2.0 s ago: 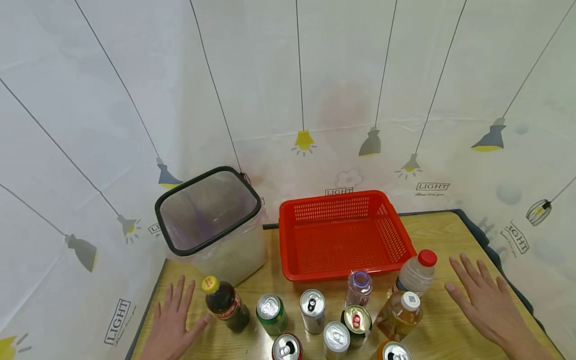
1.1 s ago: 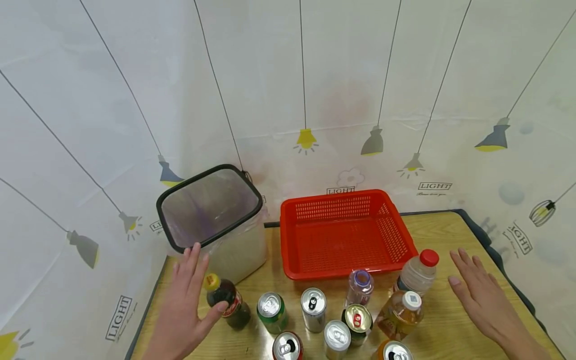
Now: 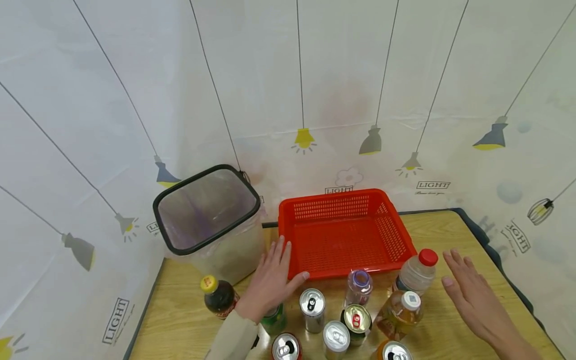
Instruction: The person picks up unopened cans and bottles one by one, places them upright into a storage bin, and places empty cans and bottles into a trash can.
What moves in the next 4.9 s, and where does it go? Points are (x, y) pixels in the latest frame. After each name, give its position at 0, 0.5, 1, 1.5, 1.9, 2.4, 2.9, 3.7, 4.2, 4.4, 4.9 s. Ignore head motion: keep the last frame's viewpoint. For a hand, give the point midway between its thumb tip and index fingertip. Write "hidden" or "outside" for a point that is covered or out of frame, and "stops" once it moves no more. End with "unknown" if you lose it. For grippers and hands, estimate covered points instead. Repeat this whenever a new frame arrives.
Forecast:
clear water bottle with red cap: (416, 274) (416, 274) (416, 274) (416, 274) (415, 273) (415, 274) (441, 270) (406, 210) (379, 197) (375, 197) (371, 202)
right hand: (437, 259) (434, 250) (426, 246) (423, 246) (408, 251) (409, 258) (440, 247) (408, 188) (373, 176) (369, 177) (365, 184)

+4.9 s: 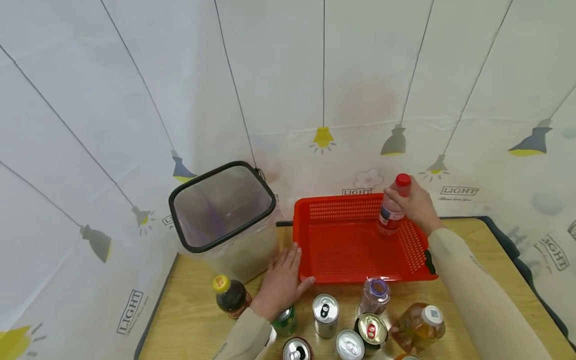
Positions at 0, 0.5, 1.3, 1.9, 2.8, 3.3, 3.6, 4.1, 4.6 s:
right hand: (386, 187) (383, 190) (394, 184) (425, 205) (443, 267) (432, 285) (423, 294) (410, 298) (402, 305)

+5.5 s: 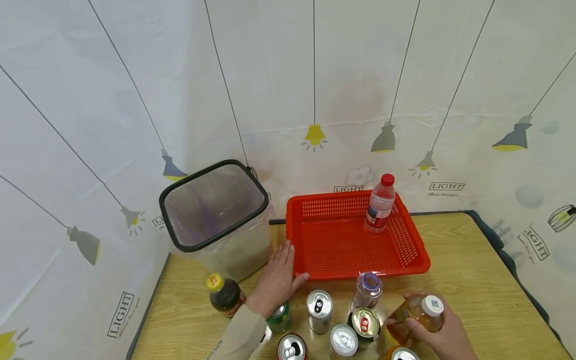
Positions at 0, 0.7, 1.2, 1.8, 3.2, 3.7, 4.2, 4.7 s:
amber tea bottle with white cap: (415, 317) (439, 307) (446, 295) (435, 258) (389, 226) (386, 226) stops
right hand: (404, 297) (424, 287) (433, 275) (421, 243) (378, 216) (376, 214) stops

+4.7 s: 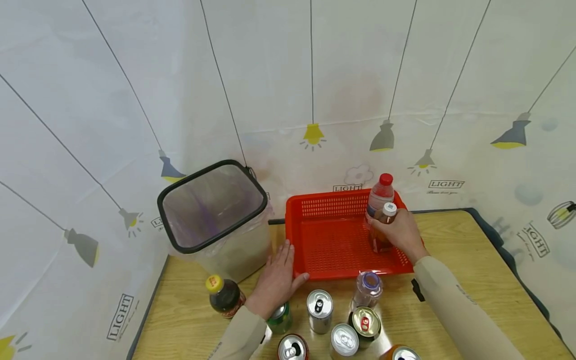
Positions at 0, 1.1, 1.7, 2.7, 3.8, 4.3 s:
right hand: (372, 215) (391, 209) (407, 218) (411, 251) unknown

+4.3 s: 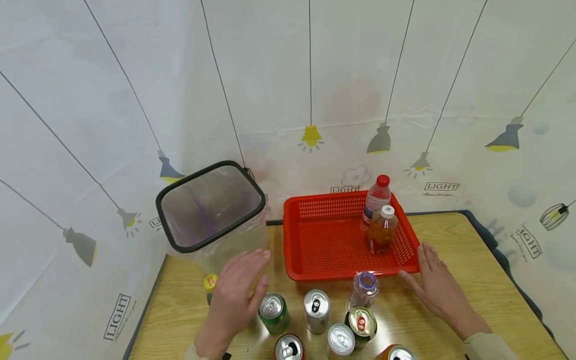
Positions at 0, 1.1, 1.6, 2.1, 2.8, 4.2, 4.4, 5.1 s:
cola bottle with yellow cap: (212, 290) (212, 290) (229, 301) (227, 302) (228, 306) (316, 235) (339, 227) (356, 238)
left hand: (270, 262) (223, 280) (233, 280) (237, 278) (238, 285) (327, 222) (349, 215) (364, 225)

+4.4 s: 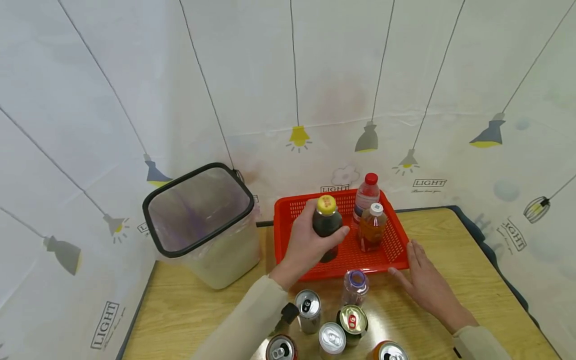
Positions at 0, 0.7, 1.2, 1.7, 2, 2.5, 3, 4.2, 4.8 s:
cola bottle with yellow cap: (327, 226) (346, 237) (347, 238) (345, 239) (343, 240) (343, 240) (344, 240) (381, 237) (381, 236)
left hand: (338, 214) (354, 224) (355, 226) (351, 227) (330, 227) (294, 249) (289, 256) stops

